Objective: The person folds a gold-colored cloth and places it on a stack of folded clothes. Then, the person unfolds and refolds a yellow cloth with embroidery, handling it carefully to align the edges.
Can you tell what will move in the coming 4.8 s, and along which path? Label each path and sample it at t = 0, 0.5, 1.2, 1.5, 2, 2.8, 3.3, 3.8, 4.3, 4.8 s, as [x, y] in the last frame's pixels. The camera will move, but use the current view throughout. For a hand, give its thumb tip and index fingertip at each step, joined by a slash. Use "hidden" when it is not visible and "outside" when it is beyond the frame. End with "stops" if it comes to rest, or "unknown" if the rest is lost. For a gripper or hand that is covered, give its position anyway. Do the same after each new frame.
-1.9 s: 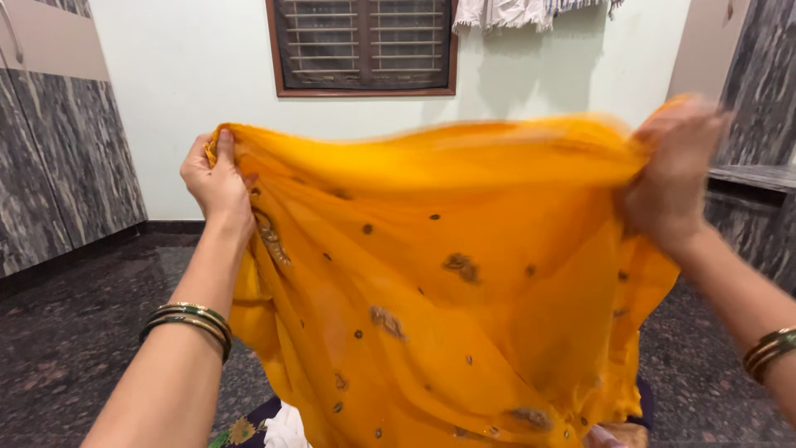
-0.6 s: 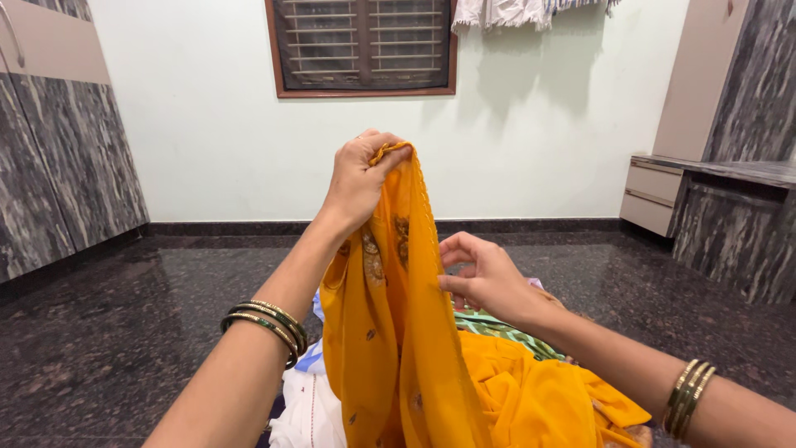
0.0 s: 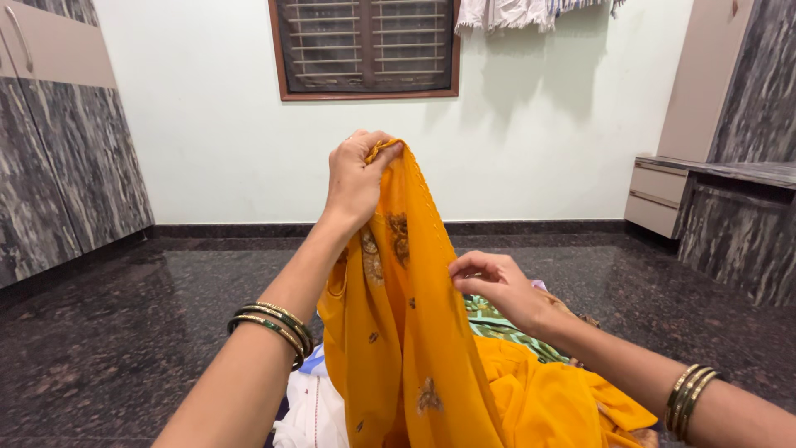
yellow embroidered cloth: [417, 336] [418, 326] [426, 322] [447, 327] [463, 346] [417, 316] [502, 268] [500, 232] [424, 337] [448, 351]
left hand: [397, 144]/[394, 146] [351, 146]/[346, 147] [351, 176]/[352, 182] [342, 196]/[343, 193] [451, 220]/[455, 228] [205, 166]/[209, 165] [215, 170]/[222, 168] [216, 161]/[222, 158] [386, 185]/[387, 184] [433, 187]/[439, 195]
right hand: [458, 282]/[453, 278] [476, 274]/[472, 277] [515, 231]/[509, 239] [512, 213]/[506, 223] [464, 226]/[459, 232] [618, 254]/[601, 261] [692, 69]/[684, 65] [738, 67]/[730, 62] [567, 245]/[562, 242] [468, 259]/[464, 240]

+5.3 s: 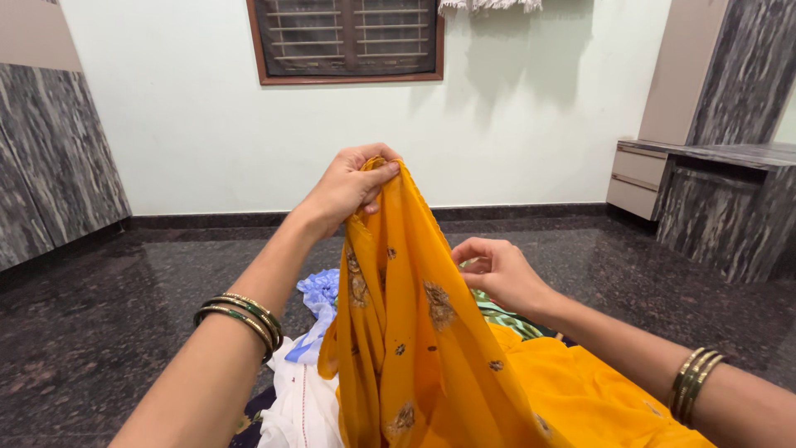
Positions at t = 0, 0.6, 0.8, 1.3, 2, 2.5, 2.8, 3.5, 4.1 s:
yellow embroidered cloth: [435, 342] [442, 328] [442, 333] [433, 334] [462, 352] [452, 340] [438, 324] [465, 360] outside
left hand: [396, 164]/[401, 174] [331, 165]/[337, 176] [321, 180]/[323, 193] [330, 188]/[332, 199] [428, 216]/[440, 215] [415, 174]/[420, 183] [229, 149]/[239, 153] [347, 220]/[346, 215] [389, 270]/[389, 263]
right hand: [461, 279]/[454, 266] [502, 226]/[500, 223] [500, 236]/[497, 234] [500, 240]/[504, 234] [457, 223]/[453, 231] [486, 255]/[479, 252] [595, 248]/[592, 259] [547, 272]/[538, 249] [455, 364]/[460, 356]

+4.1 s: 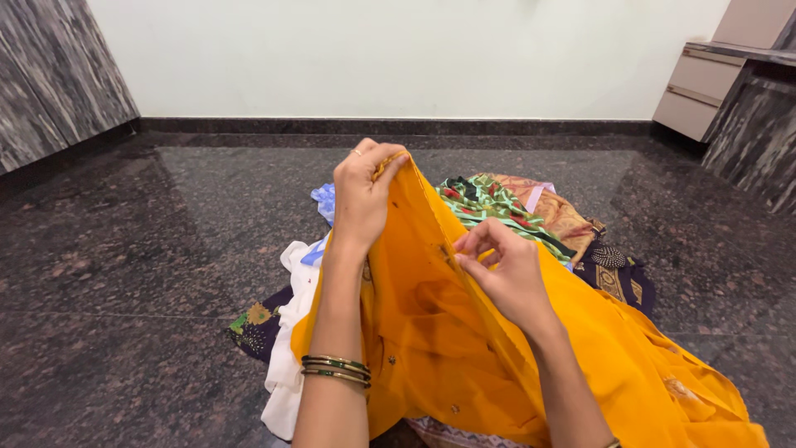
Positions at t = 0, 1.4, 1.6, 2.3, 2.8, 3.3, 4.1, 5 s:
yellow embroidered cloth: [466, 336] [470, 324] [461, 321] [449, 304] [479, 332] [445, 304] [459, 330] [453, 327]
left hand: [403, 157]/[403, 150] [342, 174]/[346, 174] [333, 188]/[334, 187] [327, 181]/[325, 169] [422, 205]/[423, 207] [266, 187]/[275, 188] [364, 206]/[362, 197] [347, 203]/[341, 197]
right hand: [465, 257]/[471, 250] [526, 257]/[530, 257] [524, 247]/[532, 246] [472, 171]/[467, 182] [449, 222]/[451, 226] [585, 224]/[583, 221] [473, 268]/[478, 250] [472, 283]/[471, 272]

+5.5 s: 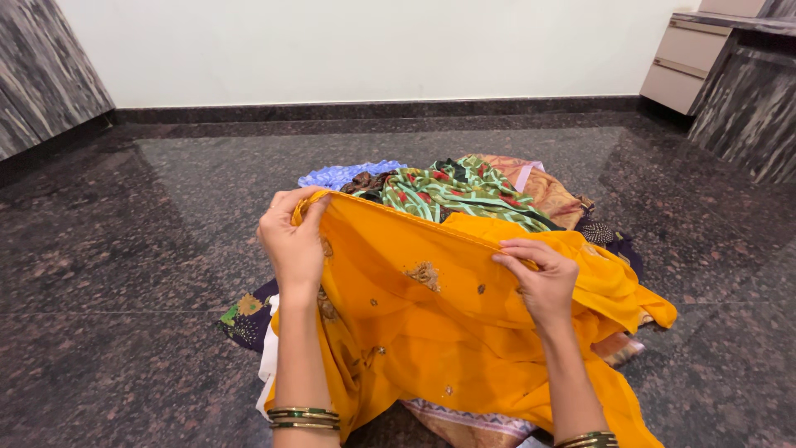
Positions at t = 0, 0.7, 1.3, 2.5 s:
left hand: [323, 198]/[317, 189] [320, 203]/[316, 195] [269, 200]/[268, 196] [393, 222]/[402, 218]
right hand: [502, 257]/[502, 248] [508, 252]/[511, 243] [499, 272]/[490, 264] [471, 272]/[472, 252]

